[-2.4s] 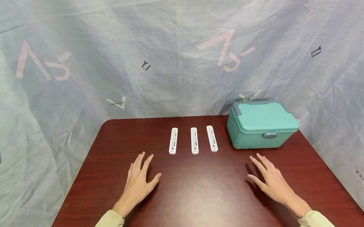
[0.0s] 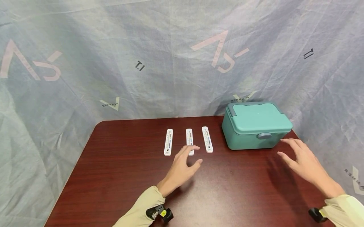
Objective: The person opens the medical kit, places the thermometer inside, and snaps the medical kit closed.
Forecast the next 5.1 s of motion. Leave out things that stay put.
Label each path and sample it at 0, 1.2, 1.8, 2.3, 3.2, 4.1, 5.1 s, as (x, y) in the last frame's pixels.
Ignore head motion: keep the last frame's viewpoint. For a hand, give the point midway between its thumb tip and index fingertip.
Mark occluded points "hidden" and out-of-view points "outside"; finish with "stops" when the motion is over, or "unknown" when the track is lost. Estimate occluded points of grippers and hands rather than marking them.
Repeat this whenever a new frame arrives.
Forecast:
left hand: (201, 155) (224, 145) (235, 143) (241, 142) (248, 142) (252, 142) (264, 139)
right hand: (281, 147) (291, 129) (284, 127) stops

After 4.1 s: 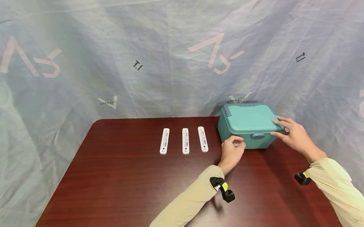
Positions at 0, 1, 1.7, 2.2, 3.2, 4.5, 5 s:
left hand: (245, 142) (257, 139) (261, 136) (262, 137) (263, 140) (252, 144) (238, 139)

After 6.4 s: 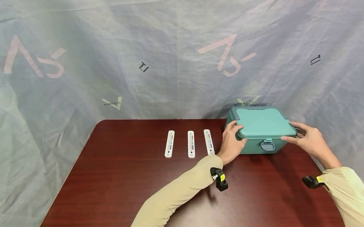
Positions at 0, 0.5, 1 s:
left hand: (246, 132) (247, 131) (249, 125)
right hand: (287, 130) (291, 129) (295, 124)

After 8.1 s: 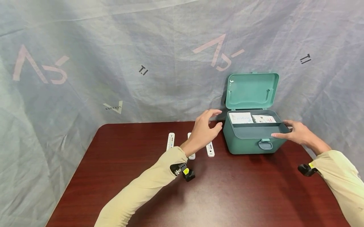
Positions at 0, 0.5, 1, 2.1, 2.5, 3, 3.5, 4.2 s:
left hand: (222, 118) (213, 125) (203, 128) (192, 135) (188, 138) (181, 141) (177, 144) (172, 147)

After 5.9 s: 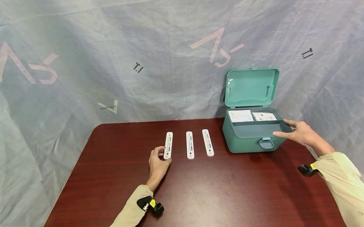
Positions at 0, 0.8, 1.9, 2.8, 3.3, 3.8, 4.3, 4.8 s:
white thermometer: (168, 145) (168, 145) (173, 147) (173, 148) (173, 149) (174, 149) (177, 149) (184, 147)
left hand: (168, 154) (168, 153) (167, 154) (167, 156) (168, 155) (169, 153) (172, 151) (177, 149)

